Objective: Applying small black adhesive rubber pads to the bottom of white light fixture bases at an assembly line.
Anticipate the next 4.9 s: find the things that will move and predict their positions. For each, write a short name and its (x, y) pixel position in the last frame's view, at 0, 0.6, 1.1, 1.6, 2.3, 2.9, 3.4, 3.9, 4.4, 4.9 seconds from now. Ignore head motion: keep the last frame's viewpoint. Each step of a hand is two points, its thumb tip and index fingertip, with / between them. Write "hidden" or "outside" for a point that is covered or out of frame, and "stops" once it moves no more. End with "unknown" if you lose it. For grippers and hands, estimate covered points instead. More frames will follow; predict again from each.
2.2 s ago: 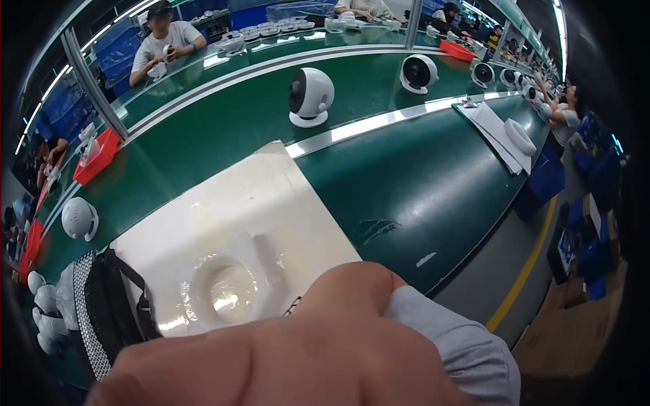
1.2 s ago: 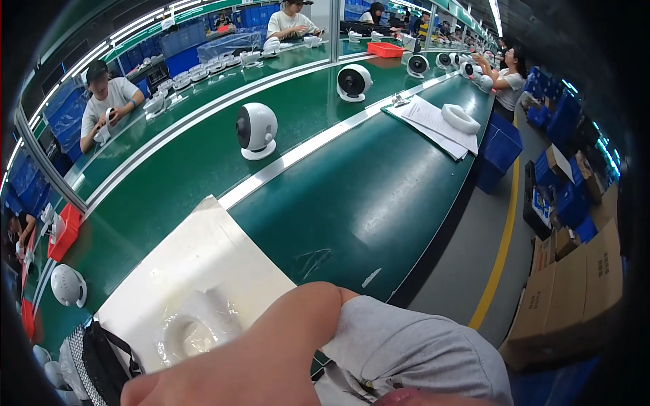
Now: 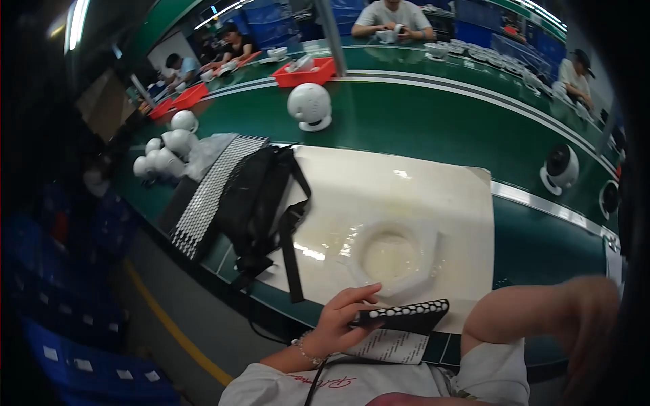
white round light fixture: (310, 106) (310, 106) (310, 106) (310, 106) (310, 106) (310, 106) (310, 106) (408, 112) (401, 154) (389, 249)

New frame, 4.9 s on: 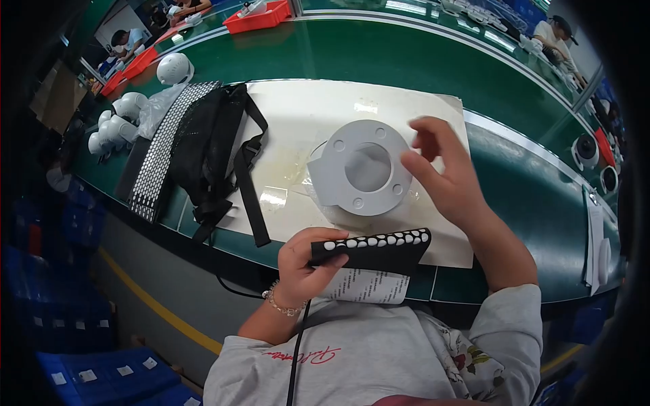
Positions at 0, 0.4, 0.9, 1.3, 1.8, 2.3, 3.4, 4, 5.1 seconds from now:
sheet of black adhesive pads: (371, 259) (359, 250) (354, 247) (358, 245) (371, 252) stops
small black rubber pad: hidden hidden hidden hidden hidden (380, 120) (353, 150) (353, 150) (348, 158)
small black rubber pad: hidden hidden hidden (410, 239) (448, 120) (414, 113) (368, 208) (366, 207) (362, 217)
left hand: (345, 256)/(337, 243) (333, 257)/(322, 238) (327, 252)/(317, 247) (332, 250)/(327, 245) (343, 257)/(341, 244) (346, 258)/(352, 243) (342, 261)/(356, 241) (343, 254)/(352, 234) (342, 257)/(349, 241)
right hand: (404, 160)/(406, 139) (401, 245)/(404, 211) (409, 236)/(413, 211) (402, 239)/(405, 232) (411, 179)/(436, 118) (409, 153)/(387, 95) (377, 207)/(380, 199) (377, 241)/(373, 219) (401, 153)/(393, 156)

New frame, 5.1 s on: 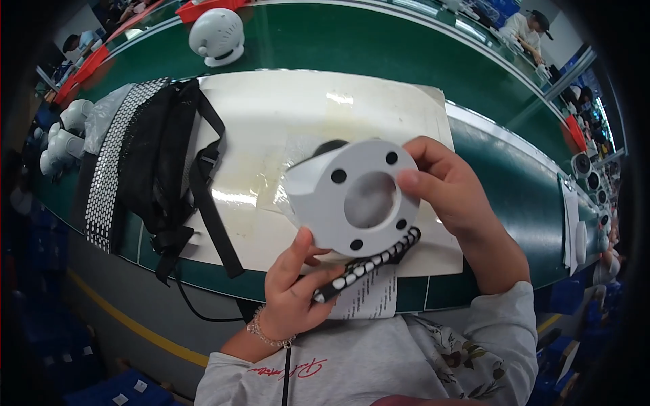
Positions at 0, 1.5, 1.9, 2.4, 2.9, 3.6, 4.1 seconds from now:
white round light fixture: (353, 198) (502, 90) stops
white round light fixture: (216, 37) (288, 30) (347, 176) (354, 186) stops
sheet of black adhesive pads: (368, 272) (328, 266) (337, 280) (363, 293) (354, 287) (357, 289) (356, 296)
left hand: (329, 280)/(337, 265) (303, 279)/(293, 261) (313, 290)/(306, 277) (341, 291)/(334, 284) (340, 288)/(329, 280) (346, 292)/(338, 286) (354, 294)/(346, 289)
right hand: (407, 170)/(389, 167) (279, 42)/(286, 32) (394, 136)/(380, 107) (391, 289)/(395, 268) (385, 290)/(386, 294) (387, 294)/(396, 302) (379, 317)/(368, 311)

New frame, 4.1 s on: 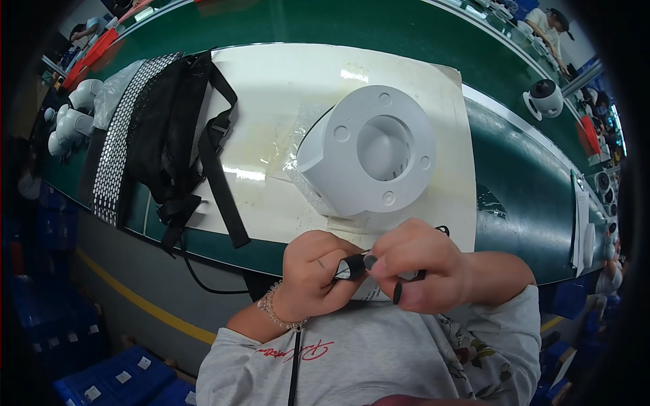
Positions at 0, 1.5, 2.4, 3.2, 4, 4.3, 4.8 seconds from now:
white round light fixture: (367, 152) (363, 158) (362, 156) (357, 162) (365, 161) stops
sheet of black adhesive pads: (364, 270) (389, 249) (390, 249) (384, 254) (381, 253) (381, 252) (375, 262)
small black rubber pad: (370, 262) (417, 44) (388, 85) (357, 153) stops
small black rubber pad: (397, 293) (445, 22) (459, 93) (377, 107) (393, 210) (390, 207) (387, 207)
left hand: (362, 269)/(354, 263) (358, 260)/(350, 246) (359, 258)/(346, 247) (368, 256)/(348, 251) (364, 253)/(343, 247) (365, 255)/(338, 253) (369, 267)/(348, 253)
right hand: (386, 294)/(376, 284) (413, 126)/(440, 27) (419, 144)/(431, 81) (388, 166)/(371, 125) (402, 211)/(405, 202) (408, 231)/(405, 214) (390, 259)/(385, 258)

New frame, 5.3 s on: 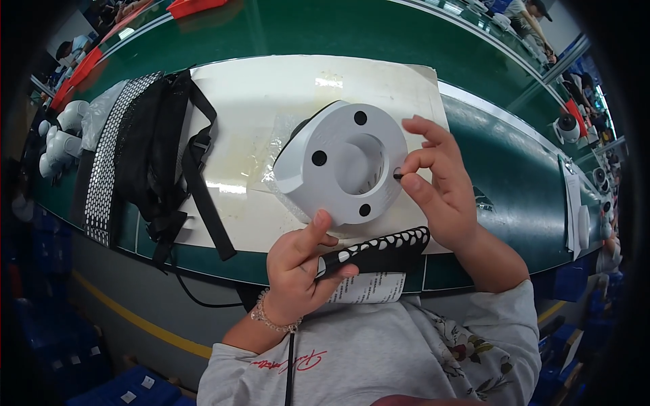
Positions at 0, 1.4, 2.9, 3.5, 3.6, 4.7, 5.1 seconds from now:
white round light fixture: (342, 164) (388, 108) (548, 71) stops
sheet of black adhesive pads: (374, 258) (370, 264) (297, 162) stops
left hand: (355, 272)/(316, 269) (347, 273)/(320, 261) (299, 85)/(308, 24) (228, 347)/(340, 373) (186, 272)/(229, 340) (171, 337)/(204, 309) (172, 303)/(201, 290)
right hand: (407, 182)/(405, 173) (439, 92)/(417, 84) (417, 88)/(417, 77) (414, 86)/(413, 77) (414, 86)/(413, 77) (405, 85)/(410, 69) (403, 84)/(406, 68)

